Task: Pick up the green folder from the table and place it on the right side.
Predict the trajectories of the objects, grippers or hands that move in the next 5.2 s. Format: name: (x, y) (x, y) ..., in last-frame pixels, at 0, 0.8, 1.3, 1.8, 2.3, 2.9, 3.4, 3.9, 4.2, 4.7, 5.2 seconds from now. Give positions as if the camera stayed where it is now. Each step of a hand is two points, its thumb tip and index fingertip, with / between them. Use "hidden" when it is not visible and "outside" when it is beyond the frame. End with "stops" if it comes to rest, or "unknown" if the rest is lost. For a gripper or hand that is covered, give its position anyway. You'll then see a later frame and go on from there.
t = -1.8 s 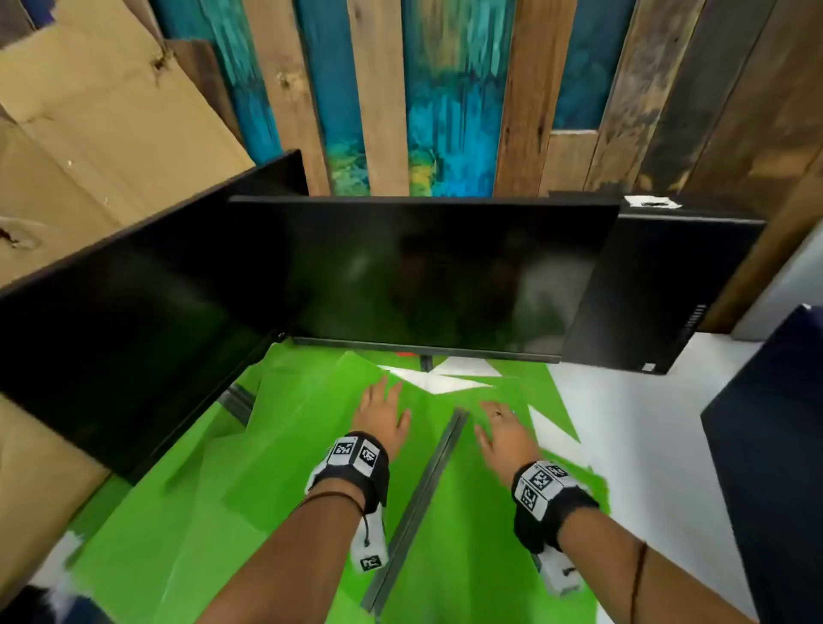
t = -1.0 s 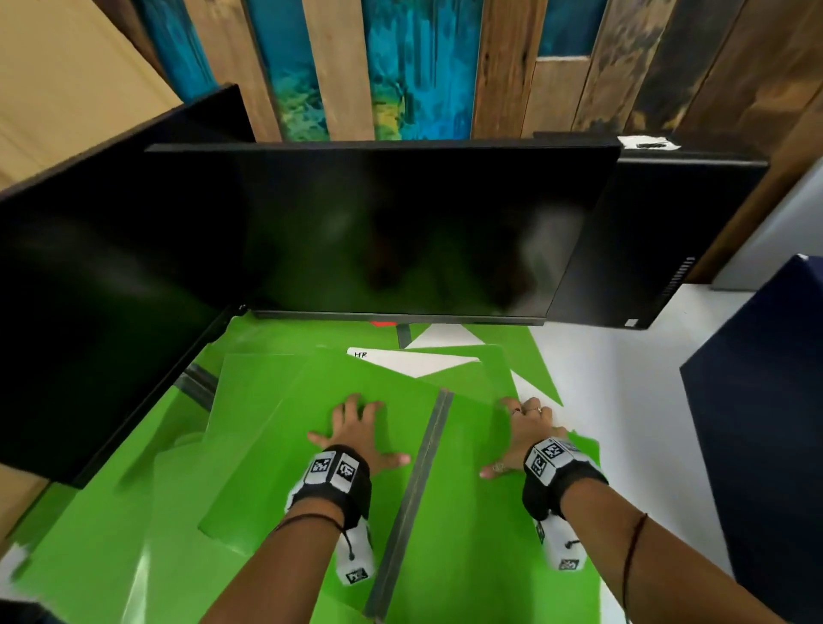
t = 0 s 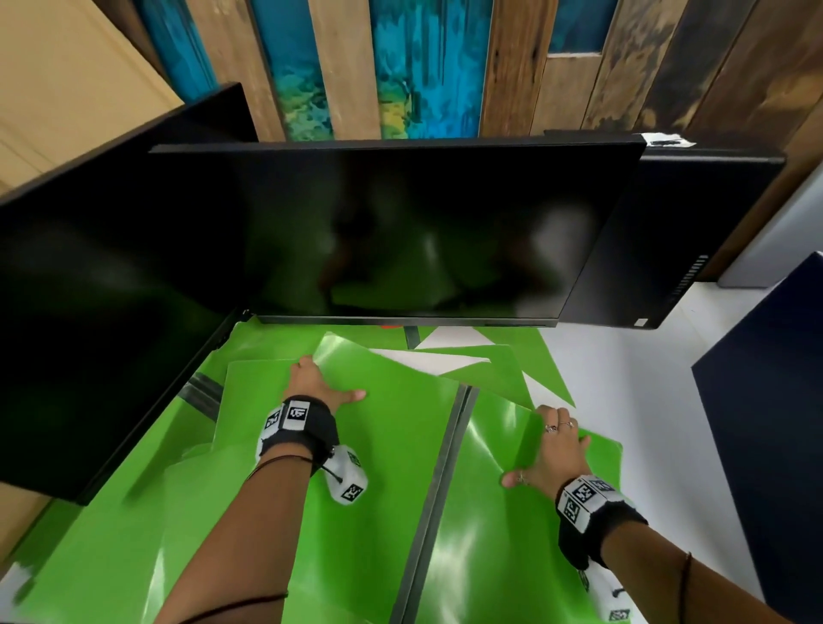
green folder with grey spine: (433, 495) (473, 456) (506, 419) (580, 447) (631, 543) (655, 517) stops
green folder with grey spine: (212, 515) (212, 515) (212, 515) (212, 515) (212, 515) (386, 524) (360, 531) (361, 530) (361, 509) (379, 460) (428, 429)
left hand: (364, 395)/(307, 363) (479, 342)/(494, 333) (506, 397)/(502, 358) (526, 422)/(503, 336) (573, 494)/(541, 447) (362, 460)/(360, 428) (274, 497)/(246, 473) (256, 506)/(141, 522) (160, 485)/(101, 509) (269, 377)/(247, 365) (415, 371)/(425, 385)
right hand: (495, 479)/(537, 408) (487, 391)/(534, 296) (518, 349)/(547, 321) (602, 425)/(687, 418) (643, 504)/(709, 481) (512, 461)/(530, 447) (473, 467)/(516, 423) (480, 464)/(517, 425) (494, 394)/(523, 398) (450, 373)/(468, 380) (478, 340)/(474, 383)

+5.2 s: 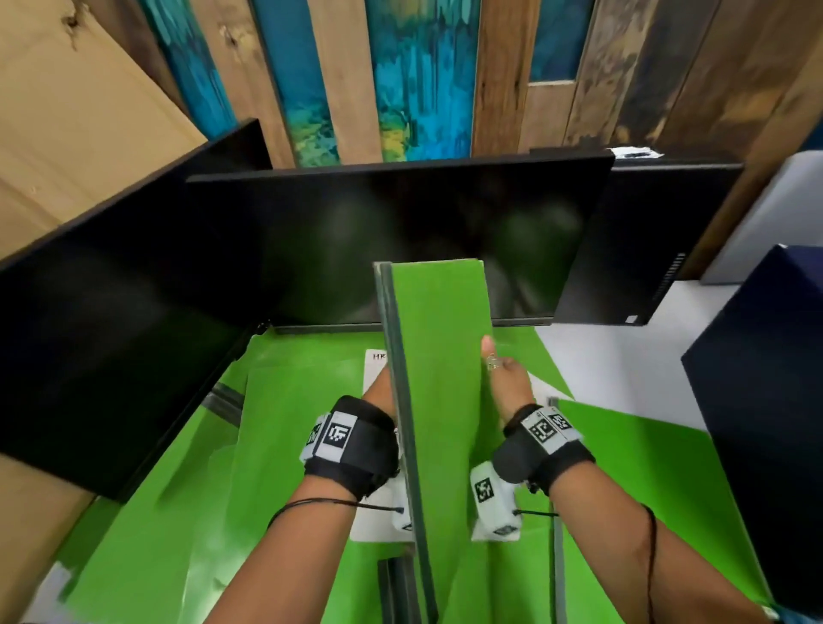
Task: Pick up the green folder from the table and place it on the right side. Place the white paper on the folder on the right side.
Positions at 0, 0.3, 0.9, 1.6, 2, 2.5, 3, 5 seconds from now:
green folder with grey spine: (440, 412) (536, 426) (632, 520) (652, 498) (652, 498) (652, 498) (652, 498) hidden
white paper marked HR: (379, 450) (379, 450) (379, 450) (462, 432) (482, 413) (615, 516) (705, 464) (705, 464)
green folder with grey spine: (289, 425) (289, 425) (289, 425) (289, 425) (289, 425) (289, 425) (421, 444) (450, 423)
left hand: (424, 365)/(435, 376) (468, 360)/(478, 361) (552, 463)/(537, 428) (391, 424)/(358, 417) (406, 397)/(397, 384) (547, 482)/(535, 460) (401, 428)/(418, 405) (396, 371)/(401, 385)
right hand: (480, 336)/(478, 377) (598, 381)/(647, 418) (591, 489)/(657, 469) (474, 440)/(510, 431) (522, 412)/(549, 400) (617, 498)/(709, 491) (548, 445)/(536, 424) (503, 382)/(522, 349)

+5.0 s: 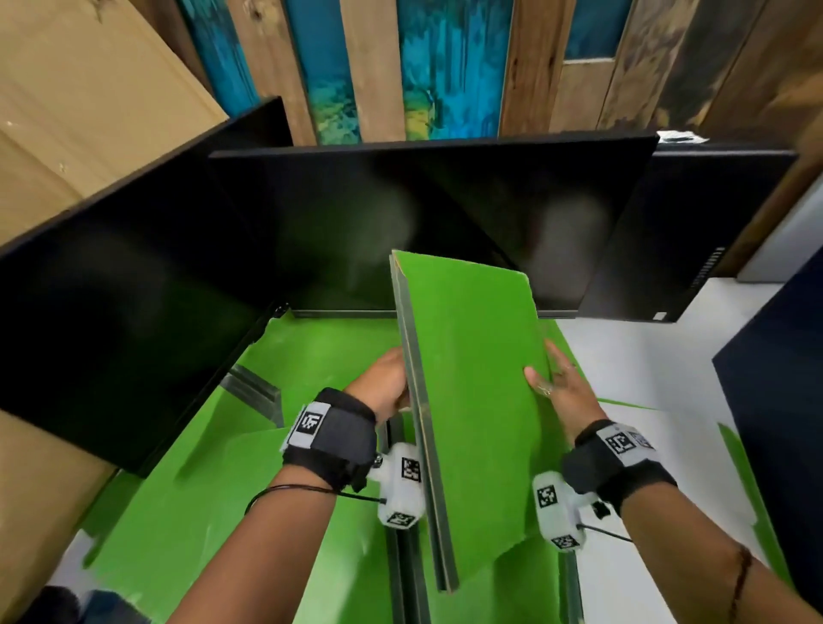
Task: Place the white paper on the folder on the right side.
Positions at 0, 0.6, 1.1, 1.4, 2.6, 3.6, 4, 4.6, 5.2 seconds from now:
green folder with grey spine: (478, 412) (656, 520) (697, 506) (697, 506) (697, 506) (697, 506) hidden hidden hidden
green folder with grey spine: (401, 560) (401, 560) (401, 560) (402, 520) (440, 414) (538, 390) (633, 493) (638, 516) (660, 492)
white folder marked H.R.: (481, 331) (481, 331) (481, 331) (481, 331) (481, 331) (481, 331) (481, 331) (453, 460) (452, 460)
left hand: (414, 358)/(420, 373) (556, 460)/(540, 448) (428, 412)/(446, 383) (353, 433)/(358, 404) (483, 343)/(442, 264) (488, 295)/(501, 258) (539, 400)/(538, 392) (470, 418)/(484, 393) (398, 393)/(390, 375)
right hand: (524, 374)/(544, 341) (693, 497)/(733, 467) (545, 423)/(542, 399) (454, 440)/(454, 387) (476, 339)/(508, 295) (595, 325)/(622, 341) (656, 403)/(702, 437) (598, 467)/(642, 432) (492, 471)/(506, 415)

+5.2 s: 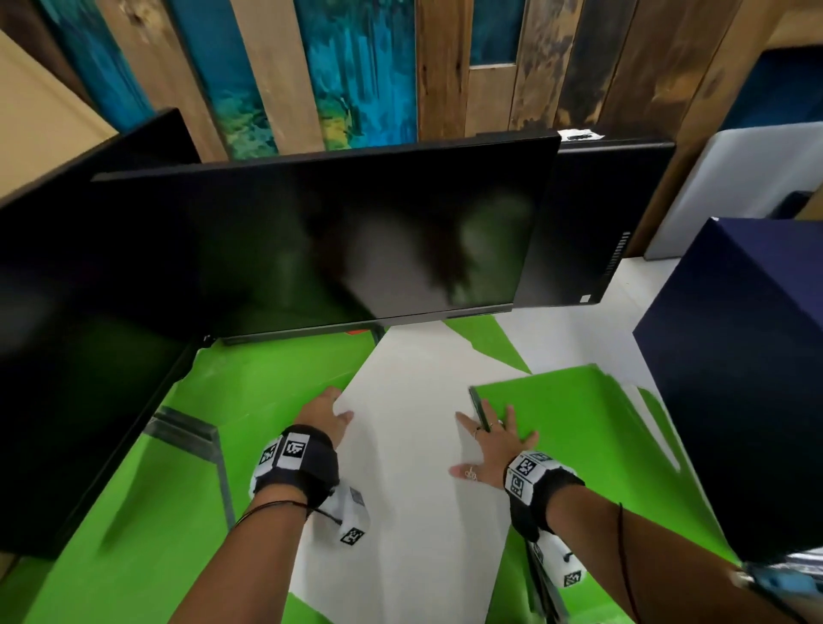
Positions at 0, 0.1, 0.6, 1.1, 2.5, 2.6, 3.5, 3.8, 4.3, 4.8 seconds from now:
white folder marked H.R.: (411, 470) (407, 471) (392, 484) (370, 500) (434, 407) (445, 387) (414, 401) (444, 424) (560, 468) (570, 460)
left hand: (348, 410)/(338, 392) (342, 415)/(337, 391) (311, 436)/(307, 409) (278, 486)/(276, 460) (300, 364)/(284, 350) (292, 355)/(285, 342) (356, 373)/(364, 342) (382, 408)/(382, 388) (505, 463)/(475, 406) (510, 450)/(485, 395)
right hand: (451, 474)/(459, 415) (451, 470)/(468, 409) (481, 448)/(495, 405) (453, 454)/(500, 418) (522, 339)/(506, 308) (545, 323)/(529, 292) (460, 394)/(466, 380) (485, 420)/(515, 389) (601, 457)/(611, 427) (585, 454)/(604, 431)

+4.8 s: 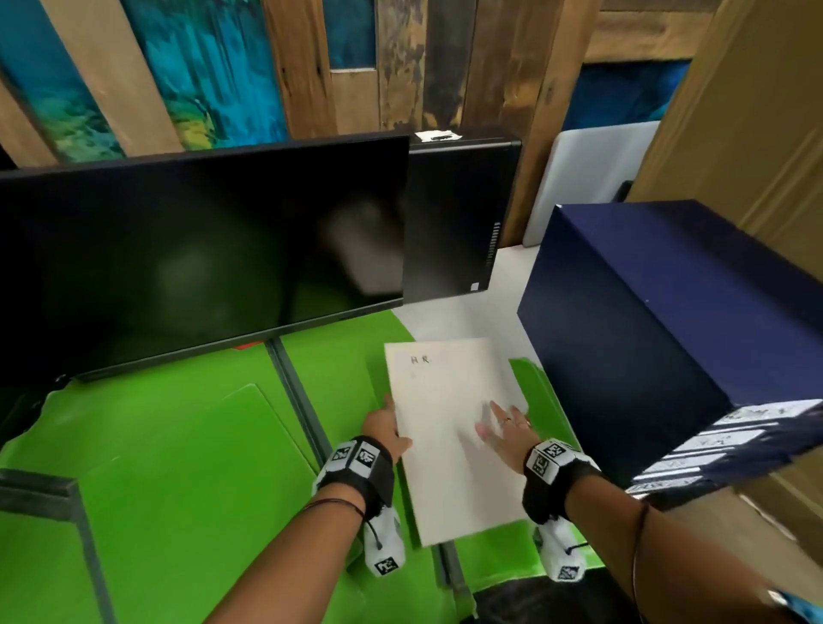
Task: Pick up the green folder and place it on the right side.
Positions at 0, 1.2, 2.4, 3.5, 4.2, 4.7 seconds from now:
white folder marked H.R.: (463, 437) (502, 441) (502, 441) hidden hidden hidden
green folder with grey spine: (206, 508) (221, 524) (437, 458) (499, 441) stops
green folder with grey spine: (306, 405) (306, 405) (306, 405) (267, 462) (256, 486) (237, 493)
left hand: (412, 439)/(385, 391) (210, 484)/(117, 491) (381, 429)/(337, 365) (292, 482)/(235, 441) (161, 540)/(27, 539) (131, 553)/outside
right hand: (478, 429)/(495, 405) (272, 480)/(313, 439) (435, 399)/(506, 369) (379, 455)/(400, 410) (337, 417)/(387, 372) (346, 394)/(373, 382)

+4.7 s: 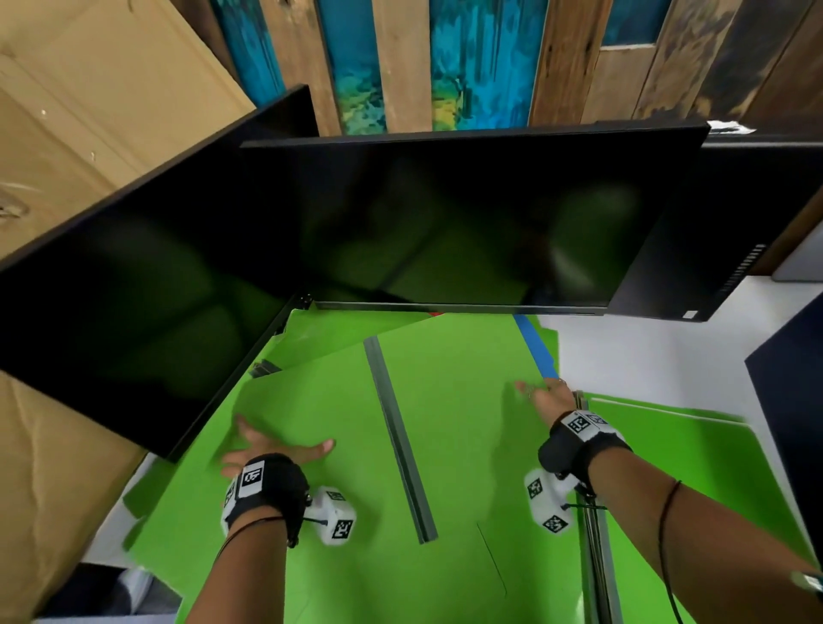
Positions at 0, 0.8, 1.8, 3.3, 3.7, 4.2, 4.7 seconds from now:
green folder with grey spine: (401, 437) (408, 453) (503, 370) hidden hidden hidden hidden
stack of green folders: hidden hidden hidden (682, 404) (736, 385) (696, 385) (695, 498)
left hand: (329, 452)/(236, 418) (283, 417)/(250, 429) unknown
right hand: (519, 387)/(546, 385) (550, 347)/(544, 377) (539, 314)/(552, 321) (768, 366)/(793, 380) outside (813, 355)/outside (773, 412)/(817, 429)

